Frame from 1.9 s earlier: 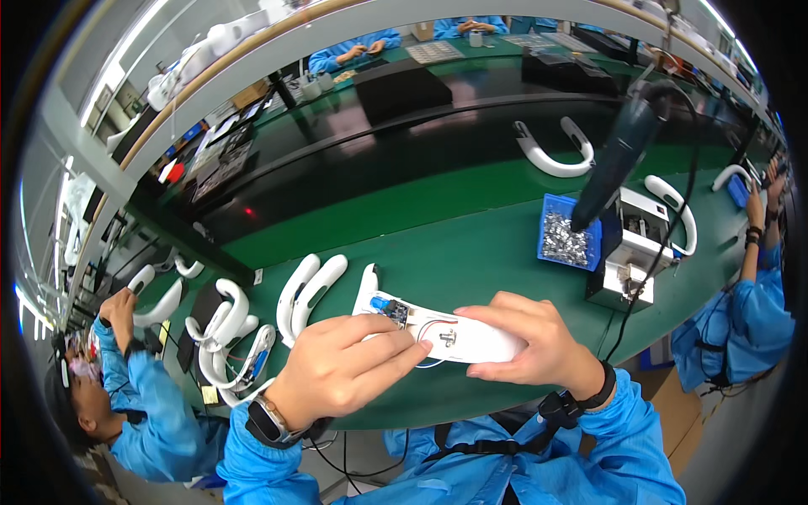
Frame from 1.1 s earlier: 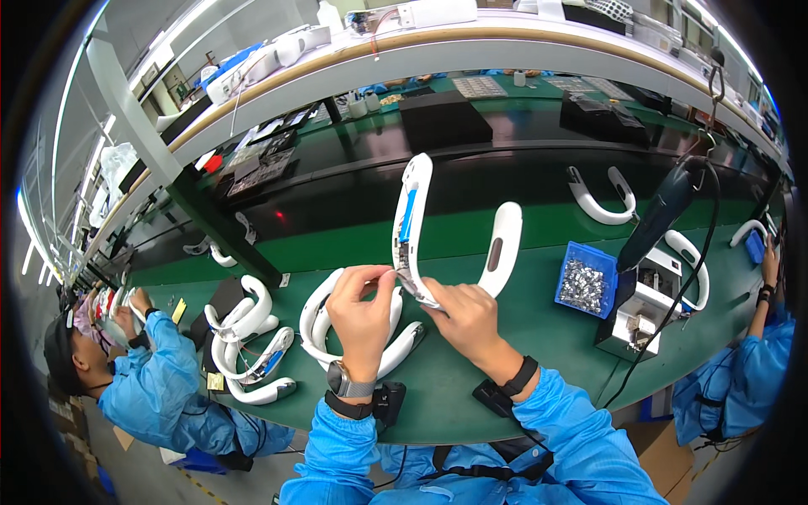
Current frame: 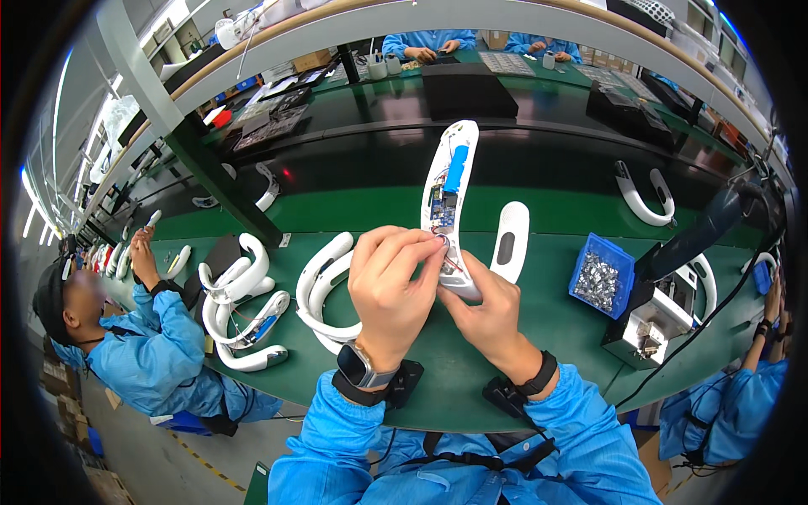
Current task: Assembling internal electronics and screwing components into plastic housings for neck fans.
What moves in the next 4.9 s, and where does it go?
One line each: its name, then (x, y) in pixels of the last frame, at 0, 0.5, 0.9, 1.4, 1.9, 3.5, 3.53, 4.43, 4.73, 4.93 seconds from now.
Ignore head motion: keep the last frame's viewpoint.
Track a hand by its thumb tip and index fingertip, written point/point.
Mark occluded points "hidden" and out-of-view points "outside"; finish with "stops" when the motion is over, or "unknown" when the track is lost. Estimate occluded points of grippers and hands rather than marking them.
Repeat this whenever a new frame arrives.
white neck fan housing with blue battery: (452, 259) (462, 245) (462, 248) (478, 247) (475, 242) (497, 194) (495, 193) (621, 218) stops
white neck fan housing with blue battery: (266, 199) (266, 199) (266, 199) (266, 199) (266, 199) (266, 199) (266, 199) (387, 167) (504, 253) (588, 340)
left hand: (434, 249)/(434, 242) (432, 242)/(428, 222) (443, 236)/(444, 208) (439, 240)/(455, 223) (438, 244)/(457, 242) (391, 284)/(398, 257) (387, 267)/(393, 242) (370, 181)/(374, 173) (414, 238)/(436, 234) (456, 290)/(473, 289)
right hand: (440, 287)/(455, 248) (444, 283)/(460, 244) (441, 291)/(457, 251) (438, 299)/(458, 260) (436, 300)/(453, 265) (502, 219)/(493, 202) (503, 226)/(493, 209) (588, 290)/(591, 284) (592, 278)/(595, 281) (593, 281)/(598, 280)

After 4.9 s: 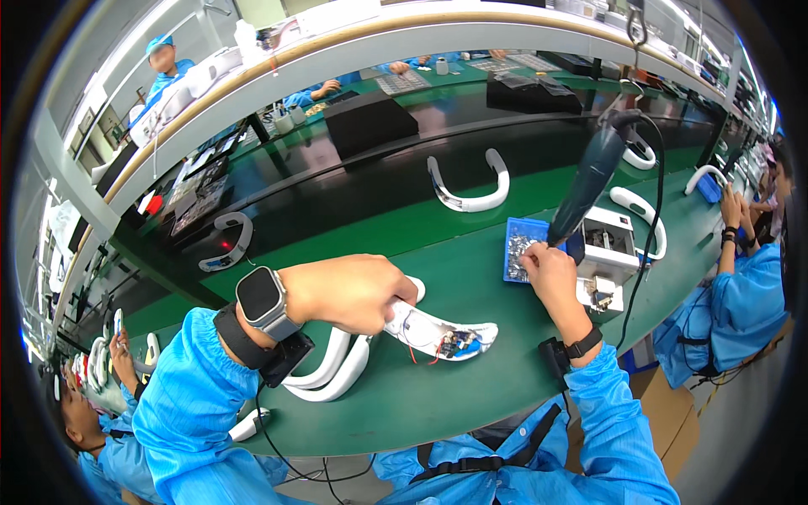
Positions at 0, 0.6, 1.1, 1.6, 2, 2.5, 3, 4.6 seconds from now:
white neck fan housing with blue battery: (423, 327) (465, 301) (418, 309) (434, 298) (426, 290) (453, 279) (502, 265) (524, 261)
dark electric screwdriver: (590, 179) (590, 179) (590, 179) (590, 179) (590, 179) (594, 173) (665, 233) (654, 261)
small metal clip: hidden (482, 343) (474, 327) (448, 348) (459, 345) hidden hidden hidden
left hand: (382, 313)/(398, 307) (427, 323)/(440, 277) (403, 323)/(437, 313) (464, 355)/(456, 309) (456, 345)/(464, 312) (442, 319)/(455, 299) (441, 310)/(458, 310) (459, 307)/(476, 311)
right hand: (525, 261)/(530, 258) (480, 343)/(480, 340) (475, 339)/(486, 334) (461, 350)/(462, 339) (471, 346)/(467, 338) (611, 161)/(597, 130) (643, 221)/(649, 200) (632, 251)/(642, 237)

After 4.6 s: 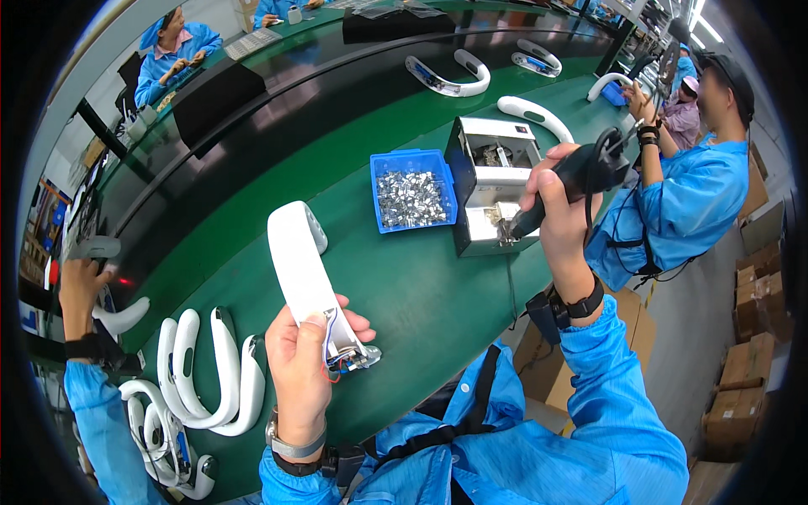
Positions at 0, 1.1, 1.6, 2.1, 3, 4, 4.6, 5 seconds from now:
white neck fan housing with blue battery: (307, 280) (312, 278) (316, 287) (334, 309) (318, 267) (329, 259) (326, 257) (327, 251)
dark electric screwdriver: (574, 181) (132, 262) (162, 217) (218, 186) (582, 178) (488, 143) (392, 162) (354, 142)
left hand: (311, 307)/(338, 300) (328, 305)/(352, 293) (331, 303)/(355, 291) (337, 301)/(361, 283) (301, 285)/(342, 278) (394, 319)/(374, 290) (394, 317)/(372, 275) (403, 312)/(381, 278)
right hand: (540, 171)/(551, 151) (629, 71)/(106, 163) (273, 62)/(137, 239) (496, 106)/(169, 224) (628, 200)/(548, 150) (745, 166)/(342, 29) (711, 163)/(227, 136) outside/(200, 189)

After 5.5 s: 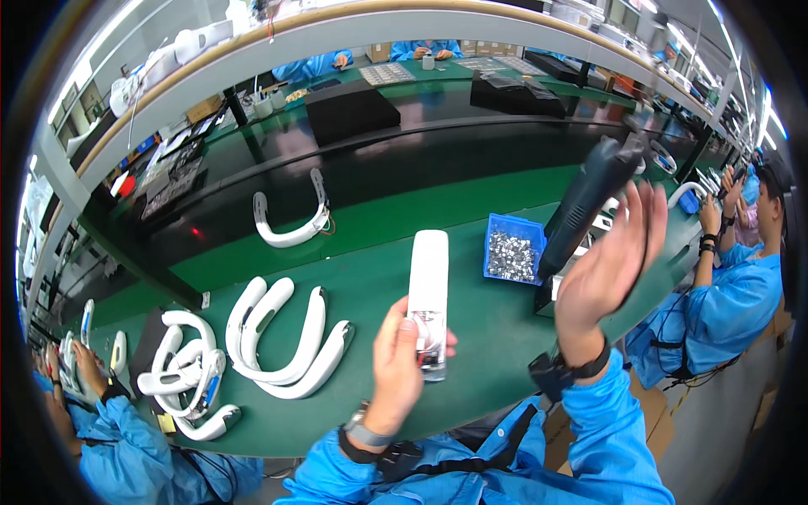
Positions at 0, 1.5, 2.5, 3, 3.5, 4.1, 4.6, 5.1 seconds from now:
white neck fan housing with blue battery: (428, 297) (302, 322) (338, 314) (356, 311) (355, 316) (359, 305) (354, 301) (349, 276)
left hand: (409, 315)/(426, 298) (279, 306)/(283, 299) (325, 300)/(319, 298) (343, 300)/(340, 290) (342, 291)/(350, 273) (347, 290)/(362, 286) (343, 293)/(361, 291) (354, 299)/(359, 275)
right hand: (614, 225)/(653, 184) (341, 325)/(339, 309) (364, 344)/(379, 320) (369, 345)/(387, 321) (368, 350)/(384, 327) (369, 353)/(387, 326) (368, 356)/(384, 327) (373, 335)/(384, 309)

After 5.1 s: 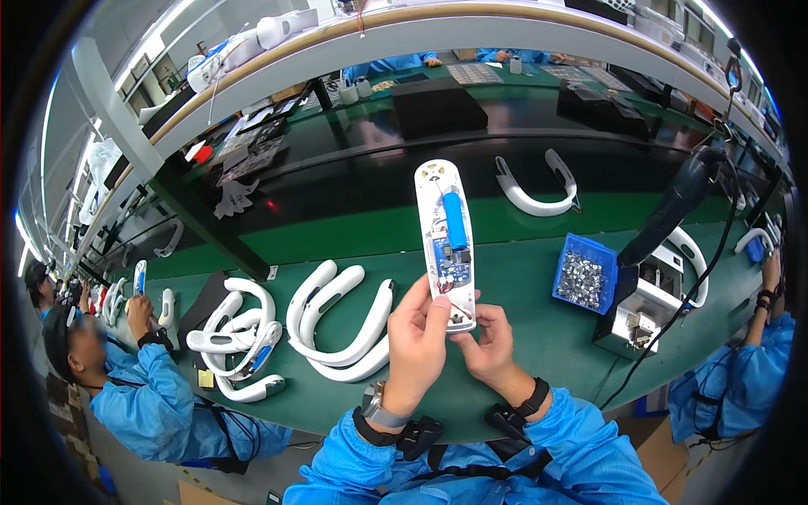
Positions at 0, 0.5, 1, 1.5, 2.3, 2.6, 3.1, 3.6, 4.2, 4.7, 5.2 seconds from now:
white neck fan housing with blue battery: (452, 271) (434, 239) (449, 220) (477, 227) stops
white U-shaped neck fan shell: (319, 355) (319, 355) (319, 355) (319, 355) (319, 355) (319, 355) (319, 355) (313, 328) (340, 331) (349, 337) (336, 354)
left hand: (446, 295)/(454, 272) (424, 331)/(411, 296) (483, 396)/(493, 390) (485, 399)/(497, 394) (492, 396)/(501, 391) (484, 400)/(492, 395) (343, 380)/(347, 357) (296, 330)/(304, 317) (319, 333)/(329, 318) (330, 341)/(340, 328) (319, 359)/(329, 345)
right hand: (450, 334)/(466, 310) (448, 259)/(446, 240) (471, 235)/(463, 220) (574, 269)/(573, 263) (575, 271)/(576, 270) (581, 265)/(582, 262) (586, 260)/(589, 255) (581, 260)/(583, 255) (585, 258)/(586, 252) (575, 266)/(572, 261) (576, 262)/(572, 258)

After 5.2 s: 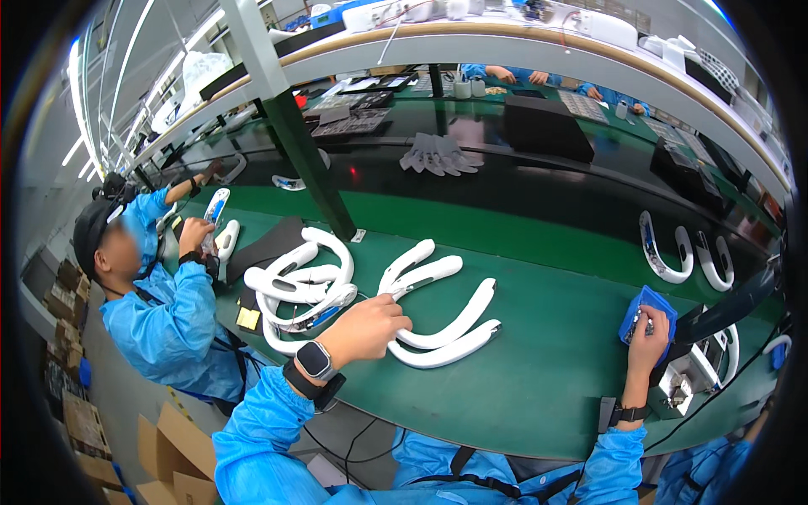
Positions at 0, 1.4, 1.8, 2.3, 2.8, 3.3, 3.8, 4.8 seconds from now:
left hand: (391, 337)/(406, 326) (377, 315)/(387, 307) (385, 316)/(393, 309) (388, 330)/(395, 320) (384, 332)/(397, 323) (383, 331)/(399, 327) (378, 332)/(393, 326) (371, 332)/(387, 322)
right hand: (647, 315)/(645, 311) (649, 315)/(649, 306) (609, 323)/(603, 313) (609, 323)/(604, 317) (611, 322)/(605, 315) (615, 327)/(609, 319) (610, 326)/(610, 320) (604, 325)/(605, 321)

